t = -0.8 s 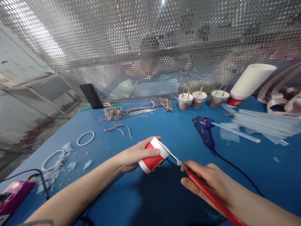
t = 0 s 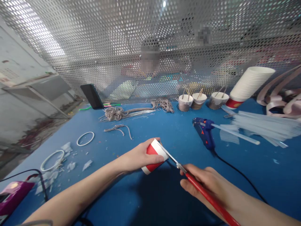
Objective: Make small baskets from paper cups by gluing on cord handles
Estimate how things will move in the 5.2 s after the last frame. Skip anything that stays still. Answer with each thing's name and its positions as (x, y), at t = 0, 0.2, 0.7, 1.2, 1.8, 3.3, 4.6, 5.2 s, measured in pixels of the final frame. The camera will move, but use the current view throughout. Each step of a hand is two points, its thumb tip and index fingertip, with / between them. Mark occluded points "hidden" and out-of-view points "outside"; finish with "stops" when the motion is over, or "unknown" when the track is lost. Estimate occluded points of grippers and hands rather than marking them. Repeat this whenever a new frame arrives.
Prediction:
red and white paper cup: (154, 156) (154, 156) (155, 153) (153, 152) (154, 154) (154, 150) (156, 150) (156, 149)
red and yellow scissors: (187, 174) (187, 174) (186, 172) (188, 171) (187, 170) (187, 167) (185, 167) (184, 167)
left hand: (166, 157)/(161, 142) (165, 157)/(159, 140) (164, 159)/(157, 137) (162, 150)/(158, 136) (164, 152)/(162, 144) (163, 147)/(160, 138) (165, 155)/(159, 137) (162, 157)/(154, 132)
right hand: (181, 181)/(180, 180) (180, 181)/(182, 182) (179, 178)/(183, 181) (180, 179)/(180, 179) (180, 178)/(181, 178) (180, 175)/(181, 175) (179, 173)/(182, 175) (177, 173)/(185, 176)

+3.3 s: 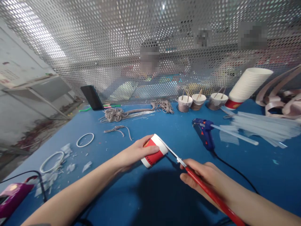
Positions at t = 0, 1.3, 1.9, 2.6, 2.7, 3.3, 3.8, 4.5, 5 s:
red and yellow scissors: (187, 168) (185, 168) (184, 168) (184, 167) (184, 168) (183, 168) (182, 167) stops
left hand: (162, 148)/(159, 139) (165, 156)/(159, 138) (162, 158)/(154, 133) (164, 152)/(161, 148) (164, 152)/(160, 147) (164, 155)/(156, 136) (163, 155)/(152, 131) (163, 152)/(158, 147) (164, 156)/(160, 148)
right hand: (180, 176)/(181, 176) (179, 174)/(182, 176) (177, 173)/(185, 177) (176, 174)/(183, 176) (177, 174)/(183, 177) (176, 174)/(182, 178) (175, 172)/(178, 174) stops

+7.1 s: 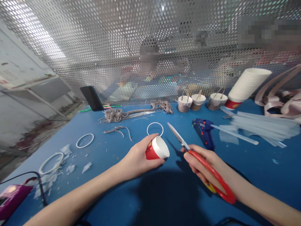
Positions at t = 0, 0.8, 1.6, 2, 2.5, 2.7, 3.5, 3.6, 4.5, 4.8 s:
red and white paper cup: (157, 149) (158, 152) (155, 151) (155, 151) (158, 142) (157, 143) (153, 148) stops
red and yellow scissors: (190, 151) (188, 148) (185, 152) (186, 155) (190, 148) (190, 147) (187, 151) (187, 151) (182, 159) (182, 159)
left hand: (162, 160)/(159, 136) (161, 152)/(158, 136) (165, 152)/(158, 143) (166, 153)/(159, 145) (162, 155)/(156, 135) (162, 155)/(153, 133) (164, 159)/(150, 130) (161, 159)/(152, 130) (138, 131)/(145, 126) (147, 135)/(149, 136)
right hand: (182, 156)/(179, 157) (182, 156)/(179, 146) (184, 157)/(182, 144) (183, 161)/(182, 148) (185, 155)/(185, 146) (186, 154)/(186, 145) (184, 159)/(182, 149) (185, 158)/(182, 148) (187, 162)/(182, 151) (187, 163)/(183, 151)

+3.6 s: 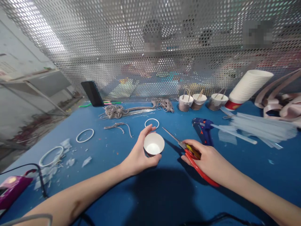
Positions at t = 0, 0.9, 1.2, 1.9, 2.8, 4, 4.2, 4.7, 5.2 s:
red and white paper cup: (154, 145) (152, 145) (152, 145) (152, 145) (152, 145) (144, 154) (143, 148) stops
red and yellow scissors: (186, 149) (181, 157) stops
white paper cup rim ring: (152, 124) (152, 124) (151, 123) (92, 128) (79, 140) stops
left hand: (161, 156)/(153, 127) (138, 128)/(145, 123) (147, 133)/(149, 133) (96, 135)/(97, 135) (127, 150)/(127, 133) (148, 167)/(145, 132) (149, 166)/(145, 135) (151, 164)/(144, 135) (148, 163)/(142, 138)
right hand: (183, 156)/(181, 146) (186, 160)/(181, 149) (186, 161)/(182, 149) (185, 162)/(183, 149) (184, 159)/(180, 147) (184, 159)/(179, 148) (184, 161)/(180, 152) (180, 153)/(175, 147) (151, 142)/(156, 149)

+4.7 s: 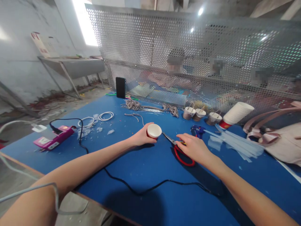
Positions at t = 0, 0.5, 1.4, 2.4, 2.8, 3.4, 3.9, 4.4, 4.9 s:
red and white paper cup: (154, 132) (153, 132) (152, 134) (147, 140) (148, 146) (149, 151) (149, 152) (149, 152) (152, 147)
red and yellow scissors: (176, 145) (176, 145) (176, 145) (183, 143) (180, 158) (178, 162) (176, 164) (176, 164) (182, 153)
left hand: (157, 142)/(155, 124) (155, 141)/(153, 125) (155, 142)/(151, 129) (151, 139)/(154, 137) (150, 142)/(157, 143) (153, 149)/(158, 149) (153, 152)/(158, 150) (152, 152)/(158, 149) (152, 158)/(158, 136)
right hand: (178, 141)/(175, 138) (159, 129)/(161, 135) (162, 128)/(162, 133) (182, 153)/(185, 147) (175, 170)/(177, 157) (174, 173)/(179, 166) (174, 176)/(176, 167) (173, 175)/(175, 168) (183, 161)/(185, 152)

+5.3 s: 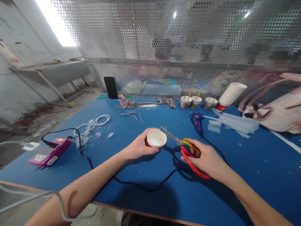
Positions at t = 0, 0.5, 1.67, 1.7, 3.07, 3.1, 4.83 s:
red and white paper cup: (156, 139) (158, 142) (158, 145) (158, 145) (139, 123) (140, 124) (156, 126)
red and yellow scissors: (182, 144) (183, 147) (184, 148) (184, 147) (182, 134) (185, 135) (236, 144)
left hand: (161, 152)/(160, 132) (161, 154)/(160, 134) (161, 158)/(161, 138) (161, 158)/(161, 138) (145, 129)/(138, 114) (146, 130)/(140, 115) (159, 134)/(152, 116)
right hand: (182, 155)/(182, 143) (183, 155)/(182, 145) (185, 156)/(185, 151) (185, 155)/(184, 150) (185, 142)/(183, 136) (188, 142)/(187, 136) (244, 152)/(245, 151)

